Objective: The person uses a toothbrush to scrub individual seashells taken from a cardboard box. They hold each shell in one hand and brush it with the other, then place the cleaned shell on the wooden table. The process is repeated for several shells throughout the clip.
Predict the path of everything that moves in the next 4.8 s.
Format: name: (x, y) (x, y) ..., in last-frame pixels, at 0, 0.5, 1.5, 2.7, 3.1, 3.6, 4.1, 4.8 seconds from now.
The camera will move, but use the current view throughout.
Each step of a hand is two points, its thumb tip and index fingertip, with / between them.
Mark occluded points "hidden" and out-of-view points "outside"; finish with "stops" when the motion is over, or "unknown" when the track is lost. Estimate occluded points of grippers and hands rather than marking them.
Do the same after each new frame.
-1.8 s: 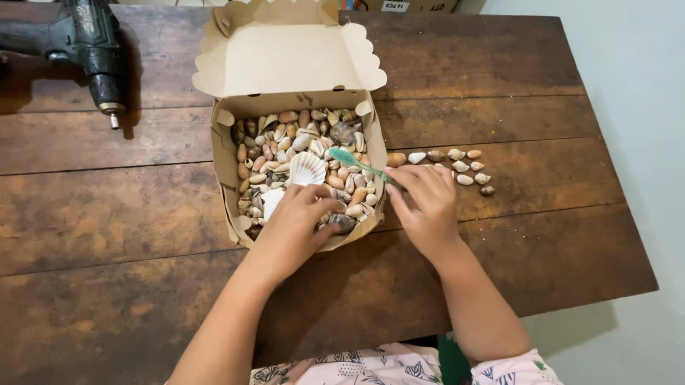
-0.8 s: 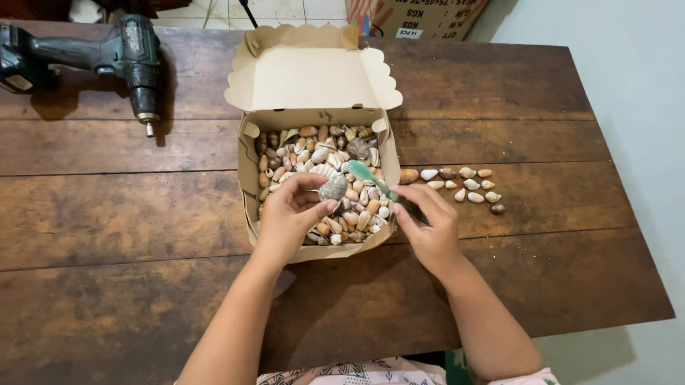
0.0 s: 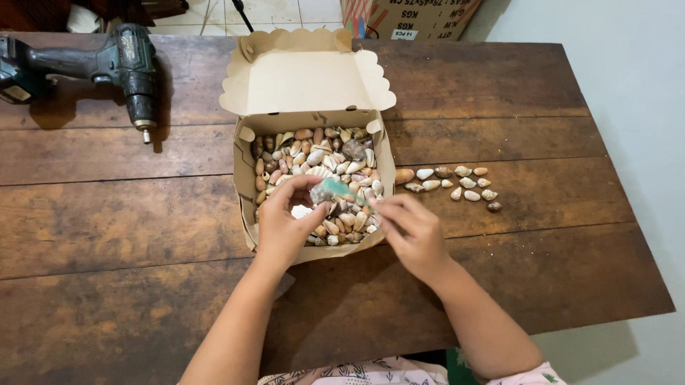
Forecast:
green toothbrush: (369, 206) (368, 207) (370, 199) (363, 209) (364, 203) (371, 199) (361, 212) (356, 218)
left hand: (329, 206)/(316, 179) (324, 207)/(319, 182) (328, 209)/(310, 180) (321, 202)/(317, 183) (315, 197)/(324, 182) (311, 188)/(322, 177) (307, 184)/(313, 180) (299, 186)/(311, 178)
right hand: (379, 216)/(371, 210) (380, 219)/(376, 216) (382, 213)/(375, 206) (375, 219)/(367, 211) (377, 215)/(369, 208) (381, 211)/(377, 207) (376, 220)/(370, 221) (370, 226)/(364, 225)

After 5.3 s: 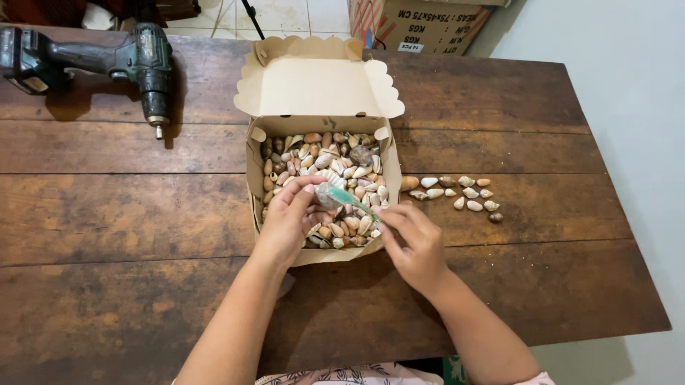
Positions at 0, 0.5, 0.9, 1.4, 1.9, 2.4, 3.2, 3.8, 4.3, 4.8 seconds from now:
green toothbrush: (370, 213) (386, 197) (383, 198) (390, 197) (375, 215) (368, 216) (393, 207) (389, 204) (382, 209) (389, 205)
left hand: (310, 188)/(322, 178) (327, 195)/(325, 177) (337, 205)/(324, 176) (338, 201)/(334, 176) (319, 186)/(331, 177) (317, 184)/(337, 191) (327, 190)/(324, 203) (321, 186)/(325, 201) (320, 187)/(325, 201) (312, 183)/(326, 193)
right hand: (381, 224)/(375, 217) (393, 214)/(387, 207) (391, 213)/(386, 207) (395, 210)/(392, 201) (380, 223)/(376, 214) (375, 223)/(370, 218) (403, 212)/(389, 209) (404, 209)/(392, 209) (392, 215)/(387, 215) (399, 213)/(392, 207)

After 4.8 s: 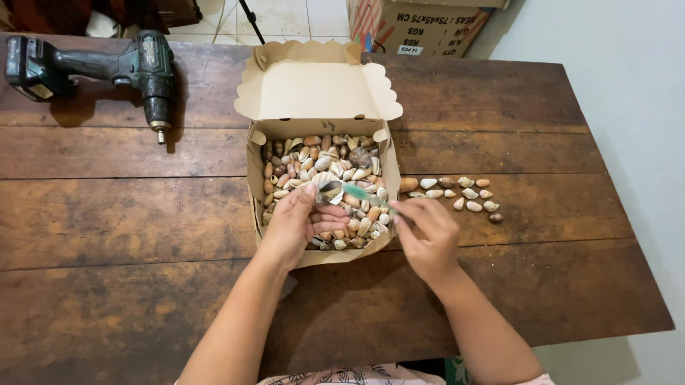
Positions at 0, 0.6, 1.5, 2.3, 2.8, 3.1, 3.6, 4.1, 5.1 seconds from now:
green toothbrush: (386, 206) (375, 213) (386, 203) (382, 203) (376, 214) (366, 220) (385, 223) (395, 218) (369, 214)
round gray speckled seashell: (330, 192) (327, 192) (329, 194) (333, 191) (333, 192) (344, 202) (421, 202) (460, 214) hidden
left hand: (310, 185)/(324, 195) (310, 187)/(336, 191) (337, 206)/(312, 184) (331, 201)/(323, 179) (322, 193)/(320, 176) (332, 202)/(331, 185) (344, 217)/(351, 201) (353, 211)/(358, 202) (337, 203)/(343, 196)
right hand: (396, 215)/(389, 208) (385, 218)/(380, 215) (394, 214)/(389, 204) (390, 216)/(384, 207) (380, 222)/(374, 214) (369, 218)/(371, 211) (416, 218)/(433, 194) (462, 225)/(468, 205) (409, 216)/(408, 201)

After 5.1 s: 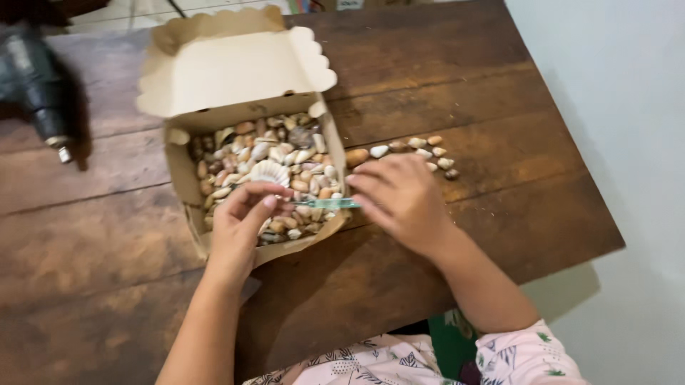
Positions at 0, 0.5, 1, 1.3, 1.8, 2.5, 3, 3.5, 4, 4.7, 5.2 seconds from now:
green toothbrush: (310, 203) (307, 196) (327, 178) (321, 179) (327, 163) (312, 200) (312, 200) (315, 195) stops
small cream oval seashell: hidden hidden hidden hidden (277, 195) (268, 198) (266, 198) (264, 191) stops
left hand: (274, 197)/(280, 188) (241, 198)/(250, 186) (300, 242)/(315, 223) (304, 233)/(310, 227) (278, 205)/(277, 186) (270, 197)/(258, 176) (270, 197)/(261, 180) (271, 198)/(264, 177) (275, 197)/(265, 177) (271, 193)/(258, 177) (264, 193)/(259, 188)
right hand: (353, 197)/(348, 182) (323, 202)/(327, 195) (339, 186)/(339, 182) (331, 187)/(331, 181) (330, 181)/(331, 156) (319, 207)/(312, 198) (321, 203)/(314, 200) (327, 200)/(320, 194) (323, 202)/(316, 197) (325, 201)/(317, 192) (321, 203)/(312, 193)

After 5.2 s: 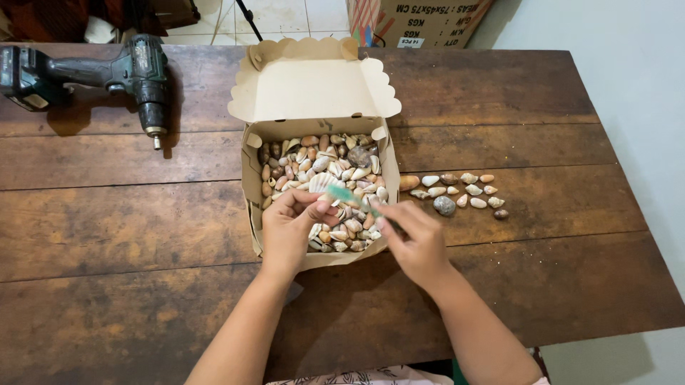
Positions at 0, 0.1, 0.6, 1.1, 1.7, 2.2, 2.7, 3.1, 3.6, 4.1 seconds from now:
left hand: (327, 201)/(322, 195) (324, 200)/(321, 195) (316, 192)/(329, 179) (324, 199)/(334, 184) (314, 193)/(329, 197) (319, 194)/(331, 195) (328, 199)/(328, 186) (334, 209)/(331, 194) (336, 208)/(330, 187) (309, 188)/(321, 195)

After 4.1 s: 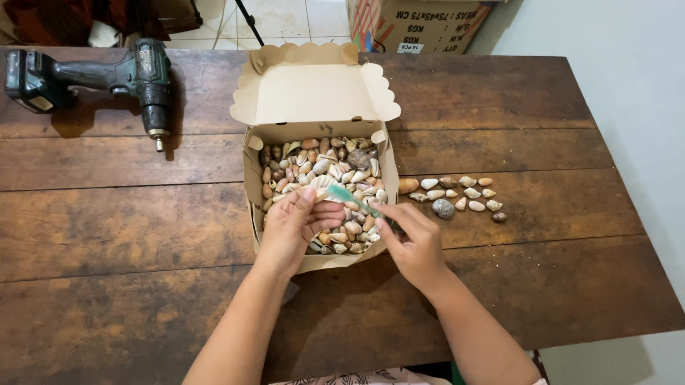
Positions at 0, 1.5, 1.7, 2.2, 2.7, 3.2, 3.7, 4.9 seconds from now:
green toothbrush: (371, 212) (380, 206) (374, 216) (371, 216) (374, 214) (374, 215) (364, 225) (389, 227)
small cream oval seashell: (323, 195) (338, 203) (332, 204) (330, 204) (327, 198) (331, 197) (333, 200) (453, 209)
left hand: (310, 190)/(322, 197) (337, 214)/(327, 198) (339, 214)/(321, 188) (336, 212)/(322, 198) (327, 204)/(318, 197) (333, 207)/(324, 192) (333, 209)/(325, 191) (349, 212)/(350, 203)
right hand: (377, 217)/(371, 208) (391, 215)/(383, 210) (382, 223)/(376, 216) (379, 225)/(371, 218) (379, 223)/(373, 214) (389, 226)/(373, 218) (373, 230)/(374, 228) (457, 214)/(458, 206)

